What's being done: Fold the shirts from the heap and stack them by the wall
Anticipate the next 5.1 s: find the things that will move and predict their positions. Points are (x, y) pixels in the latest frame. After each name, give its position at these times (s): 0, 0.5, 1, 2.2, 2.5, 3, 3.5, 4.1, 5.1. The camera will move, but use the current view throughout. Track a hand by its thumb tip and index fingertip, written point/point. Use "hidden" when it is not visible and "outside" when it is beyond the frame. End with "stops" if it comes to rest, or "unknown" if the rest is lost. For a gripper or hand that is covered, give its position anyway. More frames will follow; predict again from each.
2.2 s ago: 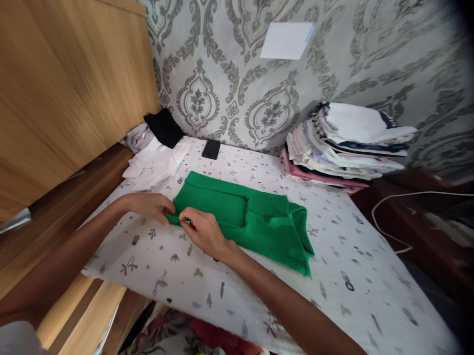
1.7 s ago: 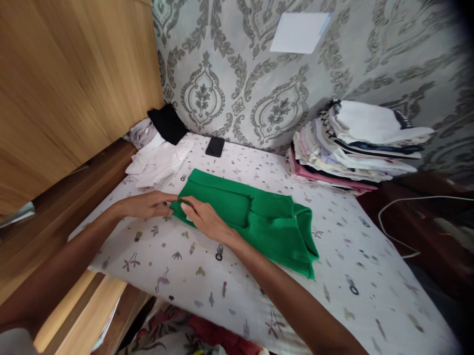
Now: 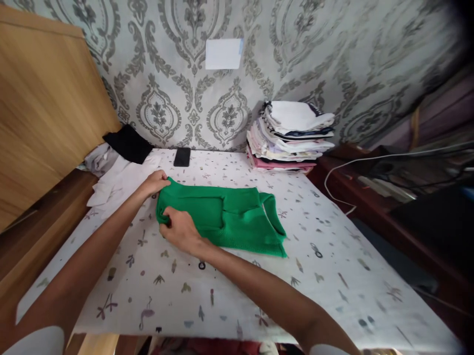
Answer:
green shirt: (221, 216) (241, 219) (243, 220) (243, 224) (245, 224) (244, 224) (242, 221) (241, 219) (285, 231)
left hand: (171, 184)/(168, 181) (214, 190)/(214, 184) (214, 192)/(217, 189) (191, 240)/(190, 222) (193, 230)/(190, 218) (185, 235)/(188, 219) (182, 241)/(199, 228) (202, 188)/(198, 185) (270, 191)/(268, 187)
right hand: (163, 225)/(162, 222) (208, 231)/(217, 234) (212, 233)/(218, 235) (209, 221)/(199, 215) (205, 219)/(194, 212) (207, 227)/(195, 223) (205, 246)/(201, 234) (198, 243)/(188, 234) (290, 251)/(284, 239)

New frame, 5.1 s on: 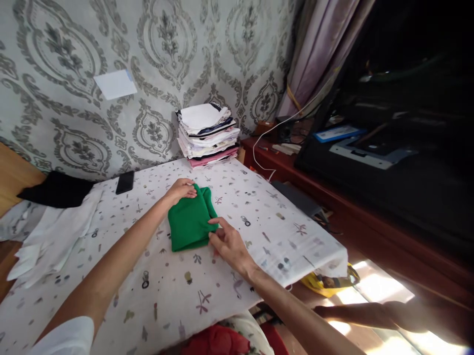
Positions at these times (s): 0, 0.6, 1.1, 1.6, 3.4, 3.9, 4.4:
green shirt: (191, 219) (194, 216) (192, 216) (193, 219) (202, 112) (196, 113) (196, 113)
white shirt with black logo: (56, 237) (56, 237) (56, 237) (56, 237) (56, 237) (69, 231) (123, 239)
left hand: (196, 187)/(196, 184) (212, 225)/(211, 211) (207, 233)/(209, 216) (180, 235)/(180, 229) (95, 206)/(100, 202) (59, 223)/(59, 222) (160, 272)/(165, 275)
right hand: (208, 233)/(206, 224) (174, 202)/(172, 197) (169, 196)/(172, 196) (188, 197)/(192, 193) (190, 108)/(198, 108) (185, 167)/(185, 167) (147, 212)/(150, 211)

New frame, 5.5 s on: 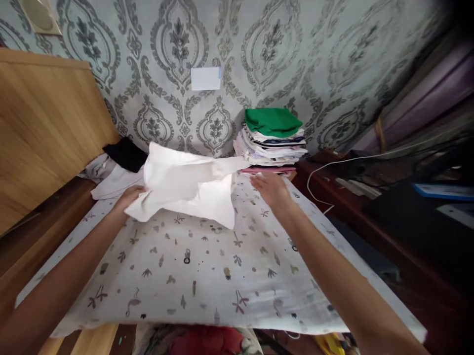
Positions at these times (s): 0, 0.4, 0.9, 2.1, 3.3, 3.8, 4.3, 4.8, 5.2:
white shirt with black logo: (189, 187) (184, 197) (187, 204) (191, 241) (203, 244) (204, 237) (195, 241) (194, 235) (192, 228)
right hand: (258, 171)/(261, 173) (216, 209)/(218, 204) (243, 224)/(247, 233) (221, 188)/(223, 176) (224, 182)/(228, 177) (234, 182)/(234, 180) (222, 192)/(222, 184) (219, 201)/(216, 194) (215, 258)/(209, 250)

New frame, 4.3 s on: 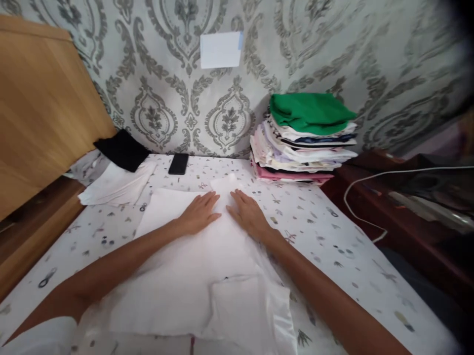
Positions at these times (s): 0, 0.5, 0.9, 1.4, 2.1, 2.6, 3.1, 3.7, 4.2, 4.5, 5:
white shirt with black logo: (196, 261) (192, 257) (189, 255) (199, 270) (191, 272) (193, 263) (199, 264) (194, 262) (192, 262) (187, 272) (194, 265)
left hand: (217, 209)/(217, 194) (164, 212)/(163, 197) (152, 244)/(153, 223) (179, 279)/(188, 249) outside/(287, 324) outside/(288, 340) (179, 233)/(178, 214) (138, 339)/(150, 327) (103, 354)/(118, 343) (132, 326)/(119, 324) (157, 197)/(159, 194)
right hand: (231, 204)/(232, 193) (227, 218)/(224, 207) (220, 314)/(211, 295) outside (261, 267)/(256, 254) (260, 215)/(259, 204) (227, 218)/(227, 206) outside outside outside (237, 187)/(237, 185)

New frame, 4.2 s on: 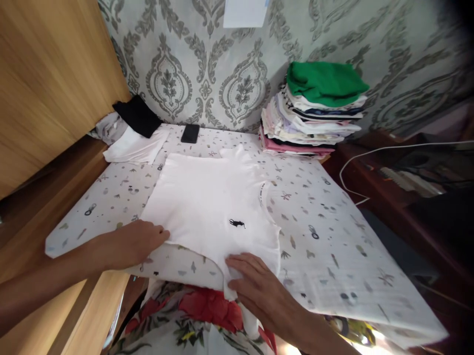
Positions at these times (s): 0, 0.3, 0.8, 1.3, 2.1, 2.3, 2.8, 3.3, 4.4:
white shirt with black logo: (210, 201) (209, 203) (207, 213) (207, 212) (207, 217) (209, 218) (210, 221) (208, 223) (208, 215)
left hand: (148, 252)/(156, 247) (170, 232)/(161, 231) (177, 157)/(177, 155) (181, 153)/(180, 153) (168, 174)/(169, 179) (164, 175)/(168, 177) (193, 176)/(186, 164) (179, 173)/(171, 161) (221, 271)/(241, 237)
right hand: (240, 291)/(226, 288) (232, 267)/(223, 256) (248, 153)/(248, 152) (243, 144)/(246, 146) (257, 203)/(255, 201) (263, 187)/(255, 184) (235, 176)/(238, 167) (241, 175)/(245, 166) (267, 306)/(262, 273)

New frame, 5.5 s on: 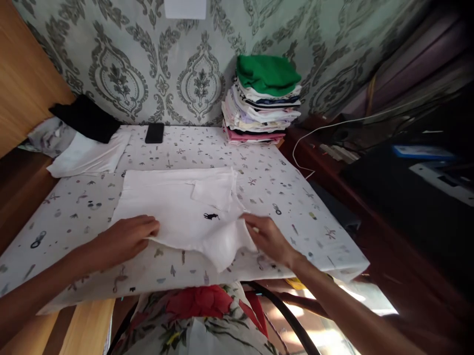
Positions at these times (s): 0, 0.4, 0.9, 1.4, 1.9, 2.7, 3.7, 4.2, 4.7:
white shirt with black logo: (182, 212) (182, 197) (181, 198) (181, 197) (181, 197) (176, 197) (178, 197) (183, 197) (179, 198)
left hand: (147, 232)/(152, 238) (137, 205)/(140, 209) (125, 205)/(123, 207) (126, 197)/(123, 196) (209, 192)/(212, 185) (207, 194)/(210, 184) (205, 194)/(207, 183) (150, 200)/(156, 188) (120, 191)/(129, 189)

